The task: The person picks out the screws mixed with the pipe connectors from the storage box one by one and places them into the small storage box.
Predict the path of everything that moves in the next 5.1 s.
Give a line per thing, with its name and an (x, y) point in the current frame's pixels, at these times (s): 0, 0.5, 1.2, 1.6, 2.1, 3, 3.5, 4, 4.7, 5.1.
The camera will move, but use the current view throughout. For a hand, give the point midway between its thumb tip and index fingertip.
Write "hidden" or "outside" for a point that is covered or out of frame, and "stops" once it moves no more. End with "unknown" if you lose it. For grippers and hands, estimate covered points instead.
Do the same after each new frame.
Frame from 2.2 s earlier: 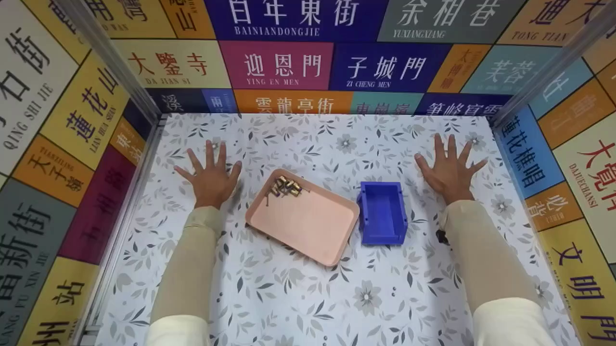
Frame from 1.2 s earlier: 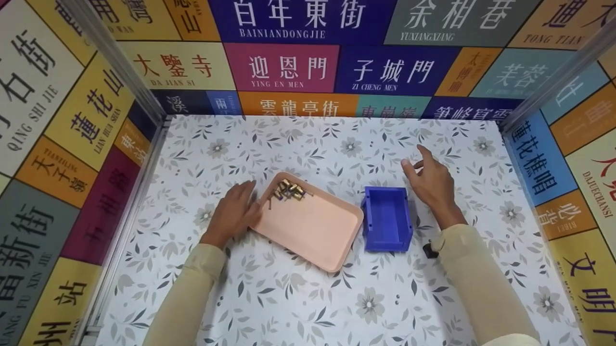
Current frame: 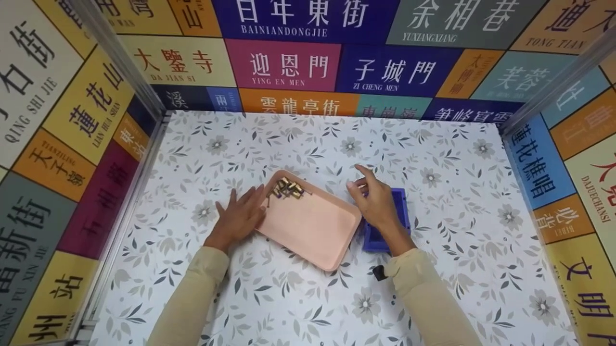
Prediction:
right hand: (357, 169) (329, 174) (312, 178) (305, 180) (296, 181) (282, 186) (277, 193) stops

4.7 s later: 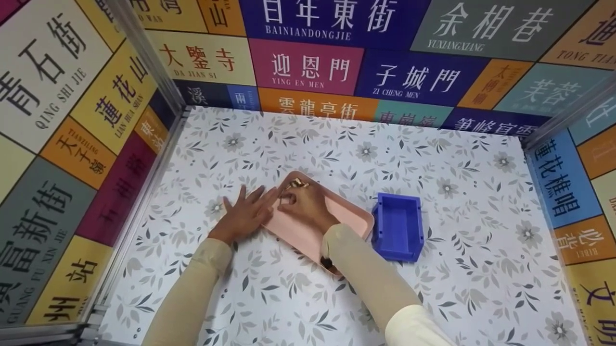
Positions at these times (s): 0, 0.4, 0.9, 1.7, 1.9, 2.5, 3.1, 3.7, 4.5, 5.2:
thin dark screw: (280, 202) (279, 200) (281, 196) hidden hidden (304, 177) (340, 161) (385, 167) (408, 189) (408, 199)
right hand: (287, 197) (288, 195) (289, 190) (297, 187) (301, 184) (317, 170) (355, 156) (396, 162) (420, 186) (423, 192)

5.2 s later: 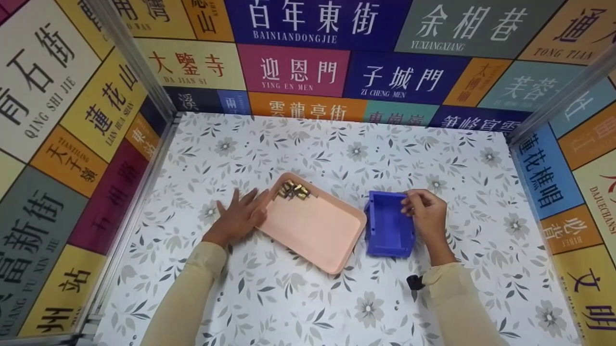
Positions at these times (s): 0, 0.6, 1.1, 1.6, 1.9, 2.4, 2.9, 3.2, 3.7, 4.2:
thin dark screw: (398, 195) (396, 198) (394, 200) (394, 202) (381, 228) (381, 228) hidden hidden hidden hidden
right hand: (412, 188) (410, 191) (407, 192) (408, 192) (408, 192) (398, 184) (371, 176) (355, 174) (330, 175) (316, 179)

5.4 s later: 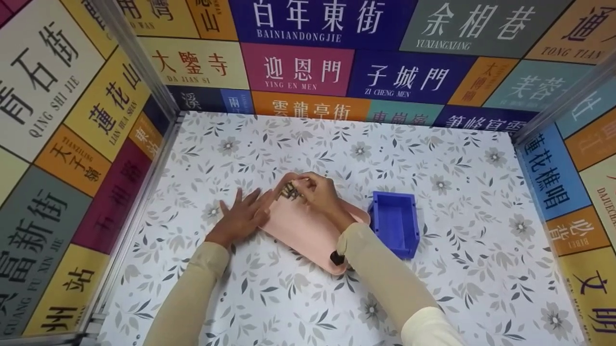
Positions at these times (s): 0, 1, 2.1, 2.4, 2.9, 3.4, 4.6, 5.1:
right hand: (301, 176) (297, 183) (299, 187) (299, 187) (300, 191) (299, 192) (301, 190) (312, 184)

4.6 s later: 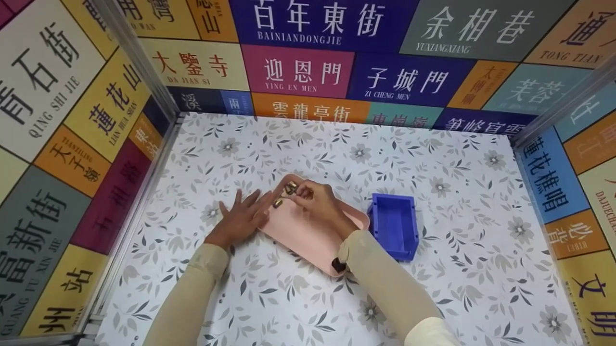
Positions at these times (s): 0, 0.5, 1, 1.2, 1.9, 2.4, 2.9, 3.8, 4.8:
thin dark screw: hidden hidden (312, 183) (321, 180) (369, 186) (389, 192) (393, 198) (393, 199) hidden
right hand: (300, 192) (312, 186) (327, 181) (336, 180) (382, 185) (404, 192) (408, 198) stops

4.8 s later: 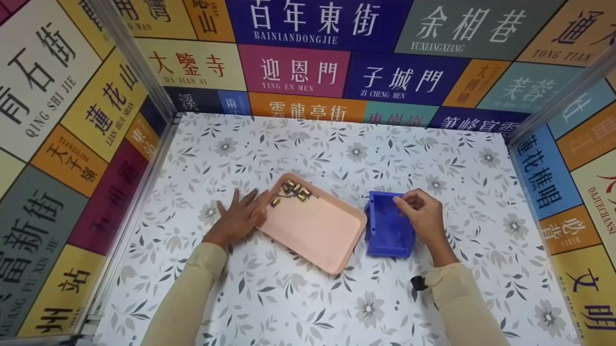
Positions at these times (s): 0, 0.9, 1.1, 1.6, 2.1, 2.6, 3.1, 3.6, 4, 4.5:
right hand: (403, 196) (381, 184) (367, 179) (328, 173) (307, 177) (301, 182) stops

